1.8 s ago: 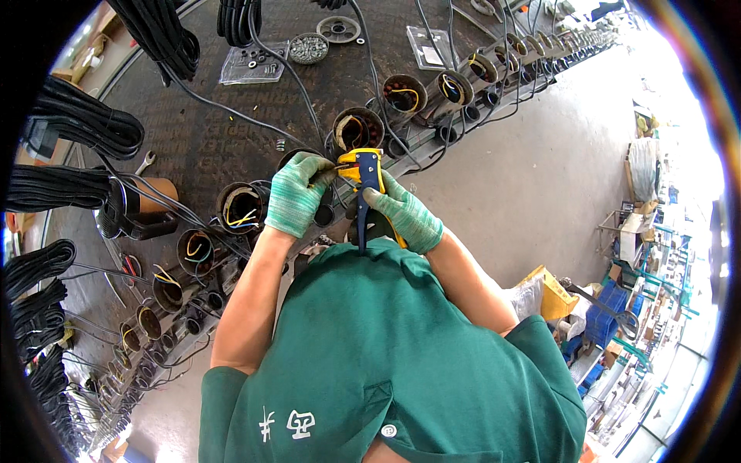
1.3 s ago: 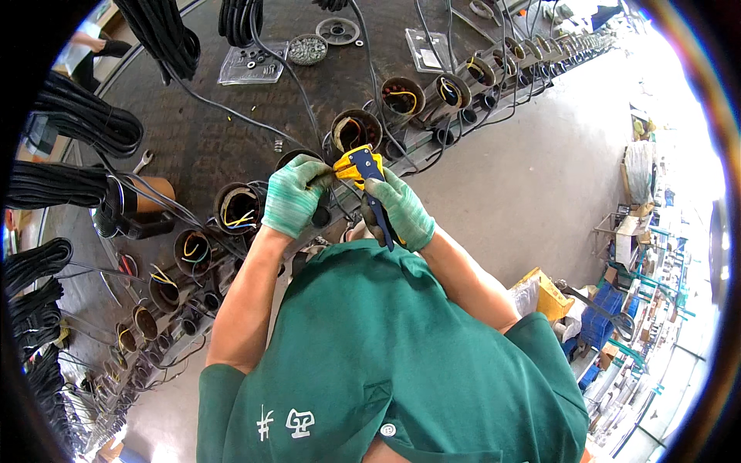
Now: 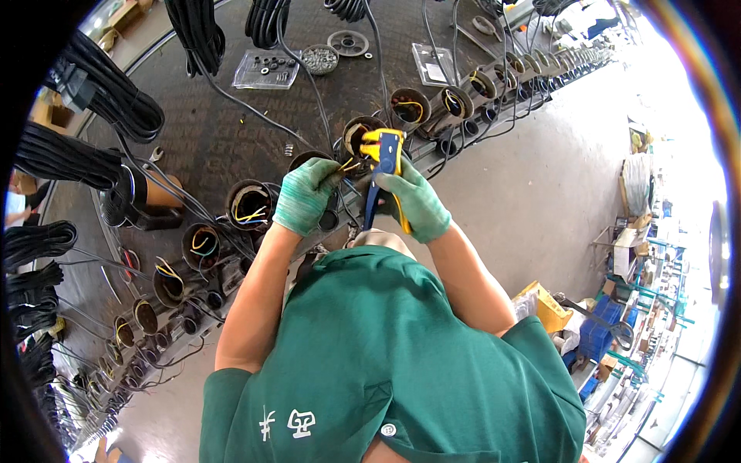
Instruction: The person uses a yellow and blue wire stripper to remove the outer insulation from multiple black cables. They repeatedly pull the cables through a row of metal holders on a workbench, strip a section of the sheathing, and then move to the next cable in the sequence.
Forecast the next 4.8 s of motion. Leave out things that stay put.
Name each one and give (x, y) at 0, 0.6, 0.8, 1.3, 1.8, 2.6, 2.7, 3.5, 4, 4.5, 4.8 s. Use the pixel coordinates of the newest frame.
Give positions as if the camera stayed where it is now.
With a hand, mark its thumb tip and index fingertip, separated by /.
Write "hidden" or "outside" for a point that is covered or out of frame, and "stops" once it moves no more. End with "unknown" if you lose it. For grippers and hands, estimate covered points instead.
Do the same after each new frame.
yellow and blue wire stripper: (387, 166) (376, 183) (376, 183) (393, 172) (368, 155) (377, 183) (377, 183) (406, 193) (432, 170) (439, 155) (439, 148)
bunch of motor lead wires: (346, 167) (347, 170) (347, 171) (348, 168) (342, 177) (348, 169) (348, 169) (329, 181) (323, 176) (316, 170) (316, 170)
left hand: (335, 177)/(337, 166) (338, 179)/(340, 169) (338, 178)/(339, 169) (335, 175)/(337, 168) (337, 177)/(341, 168) (337, 175)/(339, 164) (337, 175)/(340, 165) (344, 182)/(341, 170) (357, 140)/(356, 132) (360, 137)/(350, 141) (356, 137)/(346, 135)
right hand: (376, 176)/(372, 156) (375, 193)/(360, 178) (375, 190)/(360, 181) (369, 199)/(373, 167) (353, 173)/(360, 157) (368, 196)/(366, 183) (368, 195)/(368, 184) (403, 198)/(394, 182) (428, 176)/(418, 165) (438, 163)/(425, 154) (440, 155)/(425, 148)

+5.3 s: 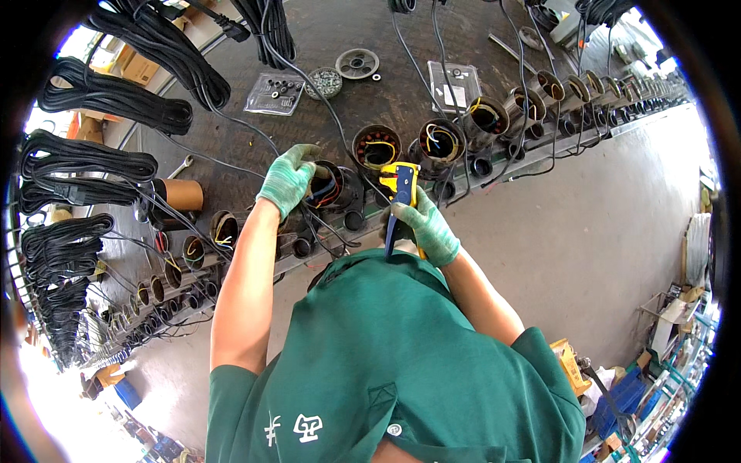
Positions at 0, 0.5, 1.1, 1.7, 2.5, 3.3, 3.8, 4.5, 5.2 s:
yellow and blue wire stripper: (403, 193) (404, 195) (369, 175) (346, 143) (358, 127) (376, 179) (381, 184) (338, 148) (381, 175)
bunch of motor lead wires: (322, 183) (329, 185) (318, 171) (324, 145) (336, 156) (347, 165) (352, 165) (341, 169) (354, 163)
left hand: (312, 164)/(316, 152) (334, 199)/(329, 180) (311, 172)/(318, 166) (328, 155)/(329, 147) (334, 159)/(337, 157) (343, 172)/(344, 167) (344, 171)/(345, 166) (347, 181)/(355, 169) (346, 172)/(348, 162)
right hand: (394, 207)/(395, 189) (394, 206)/(396, 192) (356, 203)/(363, 168) (335, 173)/(337, 139) (346, 150)/(353, 122) (374, 184)/(368, 168) (382, 185)/(372, 177) (342, 173)/(344, 136) (368, 188)/(368, 179)

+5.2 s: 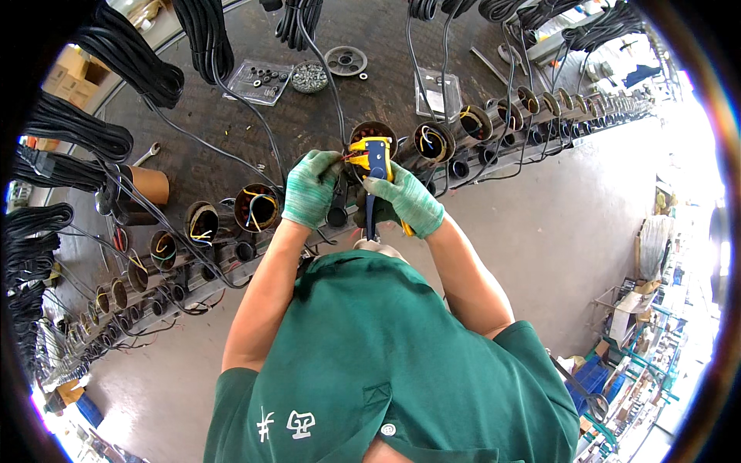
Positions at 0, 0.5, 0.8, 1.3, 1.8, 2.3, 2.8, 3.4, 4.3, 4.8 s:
yellow and blue wire stripper: (376, 170) (373, 174) (373, 172) (387, 162) (360, 148) (384, 176) (372, 177) (377, 182) (435, 199) (450, 205)
bunch of motor lead wires: (346, 157) (344, 162) (342, 162) (351, 161) (340, 157) (336, 164) (335, 170) (338, 174) hidden hidden
left hand: (337, 166)/(339, 156) (335, 166)/(337, 156) (336, 170)/(337, 161) (339, 167)/(340, 158) (338, 171)/(339, 155) (336, 170)/(336, 161) (333, 176)/(335, 164) (337, 180)/(339, 169) (350, 157)/(365, 154) (346, 161)/(352, 160)
right hand: (365, 183)/(360, 174) (363, 184)/(356, 176) (365, 181)/(358, 174) (366, 185)/(370, 150) (348, 169)/(358, 131) (373, 189)/(367, 166) (366, 186)/(361, 172) (375, 185)/(367, 167) (428, 209)/(425, 187) (447, 214)/(442, 194)

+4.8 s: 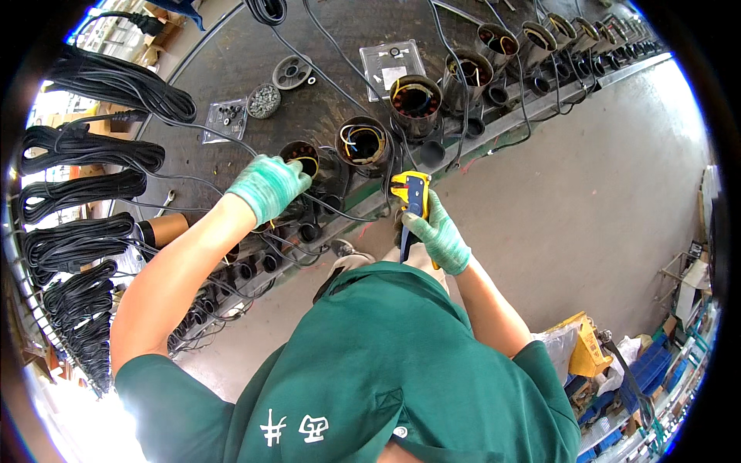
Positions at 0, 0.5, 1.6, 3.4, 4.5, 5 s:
yellow and blue wire stripper: (415, 203) (398, 194) (316, 141) (335, 193) (319, 146) (353, 183)
left hand: (287, 186)/(296, 181) (286, 192)/(304, 178) (308, 180)/(306, 148) (306, 185)/(309, 174) (314, 186)/(296, 143) (311, 185)/(315, 171)
right hand: (405, 216)/(408, 189) (387, 210)/(389, 184) (315, 172)/(312, 130) (327, 199)/(331, 182) (312, 171)/(312, 131) (333, 194)/(340, 166)

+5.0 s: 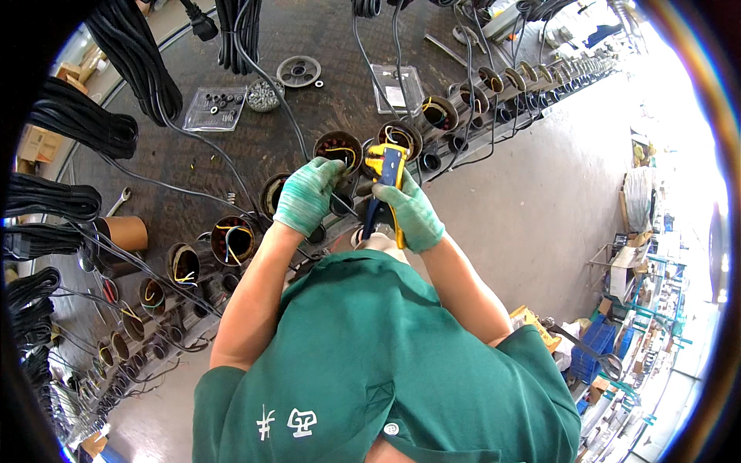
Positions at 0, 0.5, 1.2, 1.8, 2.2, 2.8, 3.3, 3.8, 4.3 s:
yellow and blue wire stripper: (390, 177) (373, 186) (398, 184) (419, 182) (422, 178) (403, 158) (415, 156) (405, 155) (406, 158)
bunch of motor lead wires: (343, 157) (343, 161) (342, 158) (355, 145) (346, 160) (337, 157) (338, 161) (333, 161) (337, 156)
left hand: (334, 180)/(342, 165) (335, 176)/(339, 163) (337, 176)/(340, 163) (350, 154)/(344, 133) (341, 166)/(336, 142) (309, 165)/(325, 142) (328, 176)/(324, 166) (318, 162)/(330, 160) (327, 158)/(330, 148)
right hand: (374, 185)/(372, 161) (367, 192)/(359, 177) (394, 185)/(385, 166) (417, 186)/(406, 172) (420, 183)/(409, 170) (401, 177)/(391, 152) (411, 167)/(402, 149) (399, 169)/(392, 146) (404, 181)/(391, 150)

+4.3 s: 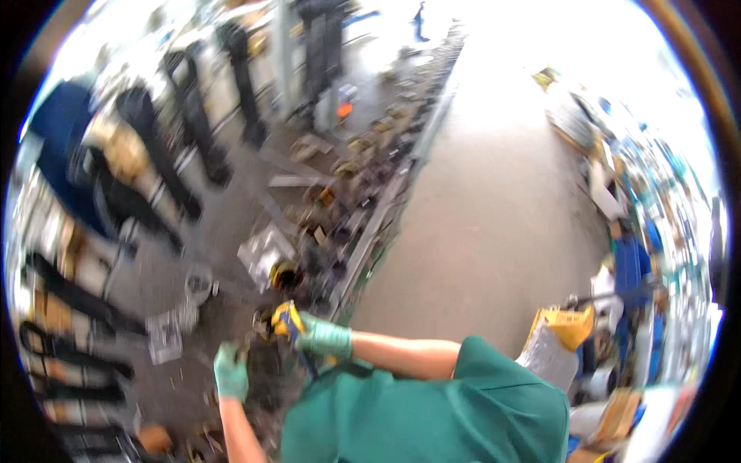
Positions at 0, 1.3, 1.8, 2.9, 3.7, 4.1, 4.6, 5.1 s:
yellow and blue wire stripper: (291, 325) (280, 339) (314, 318) (317, 309) (320, 295) (296, 293) (316, 293) (309, 310)
bunch of motor lead wires: (268, 322) (268, 322) (268, 322) (288, 310) (279, 308) (276, 316) (280, 312) (282, 311)
left hand: (242, 353)/(239, 345) (255, 352)/(251, 346) (255, 340)/(254, 328) (287, 315)/(286, 307) (280, 312)/(278, 308) (284, 317)/(277, 304) stops
right hand: (296, 346)/(278, 324) (282, 345)/(277, 339) (315, 329)/(308, 319) (320, 322)/(308, 308) (313, 320)/(309, 299) (293, 312)/(294, 295) (309, 302)/(304, 300) (310, 311)/(302, 313)

